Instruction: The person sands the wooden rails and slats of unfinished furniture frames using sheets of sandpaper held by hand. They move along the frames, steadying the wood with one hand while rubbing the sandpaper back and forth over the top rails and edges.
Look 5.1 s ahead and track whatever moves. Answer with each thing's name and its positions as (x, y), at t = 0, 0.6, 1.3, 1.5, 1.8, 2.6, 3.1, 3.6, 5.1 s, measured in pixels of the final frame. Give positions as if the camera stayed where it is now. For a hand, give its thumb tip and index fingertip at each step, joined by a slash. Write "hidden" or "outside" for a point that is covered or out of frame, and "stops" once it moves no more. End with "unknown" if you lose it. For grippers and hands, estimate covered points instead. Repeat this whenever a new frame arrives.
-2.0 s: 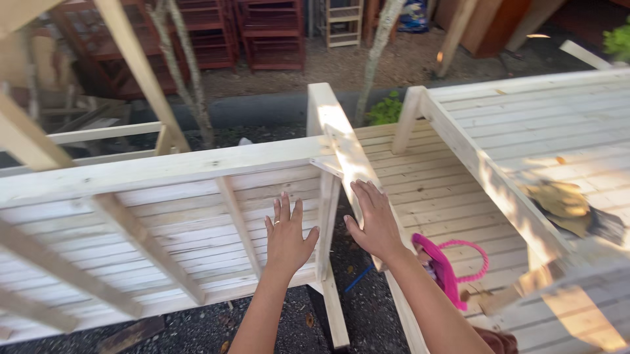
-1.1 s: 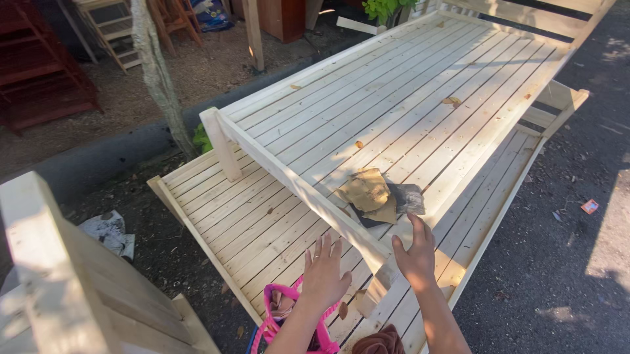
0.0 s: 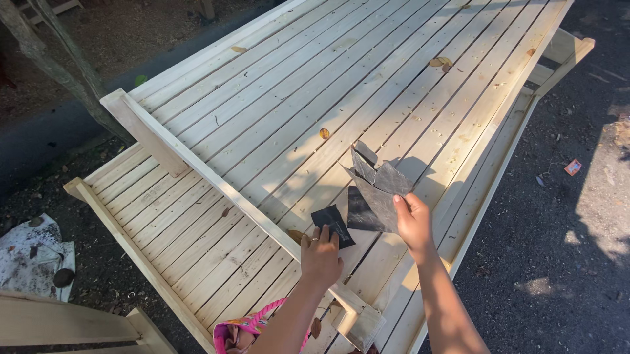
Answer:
folded dark sandpaper sheet: (362, 211) (362, 211) (362, 211) (362, 211) (362, 211) (362, 211) (362, 211) (362, 211) (372, 222)
large torn sandpaper sheet: (380, 185) (359, 203) (327, 196) stops
worn dark sandpaper sheet: hidden (311, 196) (365, 254) (361, 264) (401, 229) (374, 219) (374, 219) (371, 212) (295, 235)
small sandpaper piece with printed tan back: (333, 226) (333, 226) (333, 226) (333, 226) (319, 221) (226, 312) (335, 258) (353, 271) (353, 271)
left hand: (338, 258)/(334, 232) (303, 223)/(298, 219) (352, 241)/(349, 233) (346, 241)/(347, 241) (337, 234)/(325, 230) (278, 239)/(270, 241) (315, 260)/(312, 258) (336, 268)/(334, 265) (358, 232)/(353, 236)
right hand: (395, 196)/(394, 206) (391, 200)/(388, 203) (395, 246)/(385, 232) (374, 271)/(368, 254) (404, 239)/(403, 231) (300, 270)/(292, 245) (342, 262)/(352, 233) (364, 212)/(376, 209) (372, 235)/(371, 242)

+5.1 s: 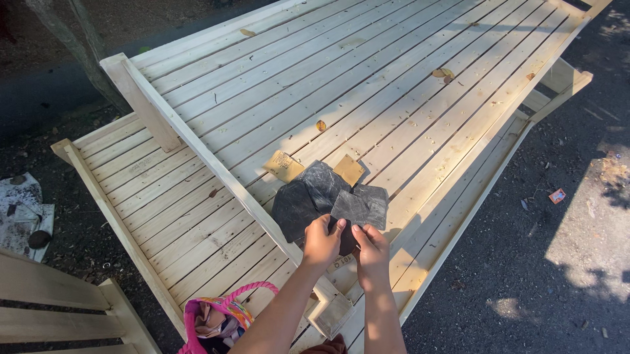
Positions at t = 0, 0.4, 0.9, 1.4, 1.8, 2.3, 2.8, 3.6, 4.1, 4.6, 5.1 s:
folded dark sandpaper sheet: (359, 208) (350, 211) (360, 204) (361, 208) (351, 217) (327, 220) outside outside hidden outside outside
large torn sandpaper sheet: (322, 182) (322, 182) (322, 182) (313, 171) (290, 169) (276, 165) (288, 173) stops
left hand: (343, 221)/(338, 225) (317, 234)/(313, 221) (307, 244)/(309, 234) (344, 210)/(335, 215) (337, 217)/(334, 206) (303, 190)/(298, 182) outside outside outside outside outside
right hand: (356, 226)/(354, 232) (346, 214)/(344, 222) (377, 200)/(381, 205) (383, 219)/(379, 215) (369, 226)/(367, 215) (353, 201)/(351, 196) outside outside outside outside outside

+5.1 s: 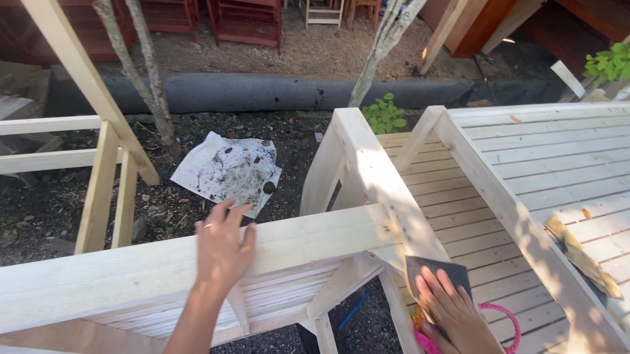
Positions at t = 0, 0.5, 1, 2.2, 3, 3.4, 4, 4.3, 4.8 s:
folded dark sandpaper sheet: (437, 282) (200, 247) (310, 239) (271, 249) (270, 241) (236, 236) (263, 259) (163, 247) (190, 244)
left hand: (250, 229)/(245, 210) (98, 259)/(95, 238) (142, 253)/(125, 232) (202, 245)/(193, 225) (188, 248)/(184, 226) (150, 245)/(156, 229) (88, 253)/(88, 244) (86, 252)/(94, 247) (89, 251)/(95, 247)
right hand: (417, 320)/(413, 273) (188, 293)/(189, 246) (292, 267)/(299, 230) (253, 269)/(241, 242) (272, 272)/(247, 247) (248, 269)/(217, 246) (273, 296)/(238, 275) (181, 286)/(149, 266) (200, 282)/(169, 256)

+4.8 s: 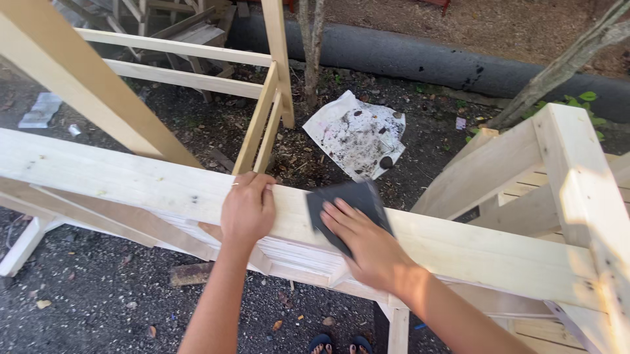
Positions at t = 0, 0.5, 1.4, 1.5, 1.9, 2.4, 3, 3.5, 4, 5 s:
folded dark sandpaper sheet: (348, 213) (354, 238) (376, 246) (385, 251) (404, 261) (385, 253) (349, 232) (398, 263) (406, 250) (549, 270)
left hand: (268, 186)/(272, 184) (270, 184)/(274, 182) (268, 182)/(273, 180) (269, 182)/(272, 179) (300, 194)/(302, 190) (296, 198)/(301, 191) (296, 194)/(307, 192) (297, 196)/(304, 189) (295, 198)/(304, 190) (290, 194)/(300, 195)
right hand: (348, 254)/(328, 217) (345, 271)/(330, 232) (370, 285)/(351, 242) (375, 282)/(359, 245) (386, 286)/(375, 249) (359, 276)/(348, 235) (341, 269)/(331, 232) (374, 282)/(364, 246) (390, 273)/(383, 240) (518, 285)/(511, 240)

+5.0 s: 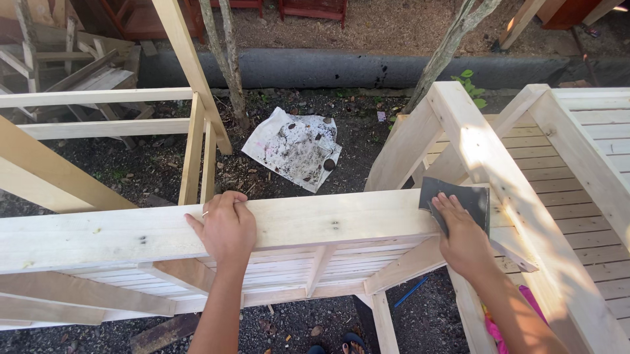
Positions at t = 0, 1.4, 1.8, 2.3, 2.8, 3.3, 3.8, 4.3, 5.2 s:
folded dark sandpaper sheet: (455, 205) (407, 206) (425, 211) (422, 226) (436, 191) (435, 199) (406, 215) (386, 192) (385, 230)
left hand: (235, 205)/(245, 204) (234, 207)/(235, 200) (377, 206)/(372, 191) (370, 210)/(366, 202) (369, 205)/(367, 191) (404, 186)/(395, 186) (371, 200)/(358, 197) (357, 201)/(355, 199) (317, 204)/(316, 203)
right hand: (438, 224)/(424, 191) (415, 234)/(392, 203) (414, 237)/(400, 201) (419, 257)/(404, 220) (458, 189)/(457, 178) (459, 230)/(450, 198) (423, 238)/(416, 202) (403, 233)/(396, 199) (401, 255)/(389, 218)

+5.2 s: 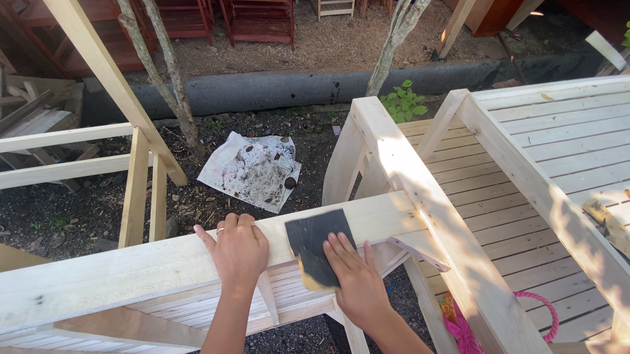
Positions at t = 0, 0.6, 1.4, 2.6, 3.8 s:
folded dark sandpaper sheet: (320, 246) (314, 209) (335, 221) (384, 220) (377, 194)
left hand: (249, 229)/(251, 227) (246, 228)/(249, 224) (247, 227)/(249, 221) (246, 225)/(247, 221) (291, 230)/(277, 220)
right hand: (338, 269)/(323, 233) (336, 244)/(325, 213) (348, 256)/(340, 217) (396, 247)/(385, 216) (396, 227)/(384, 198)

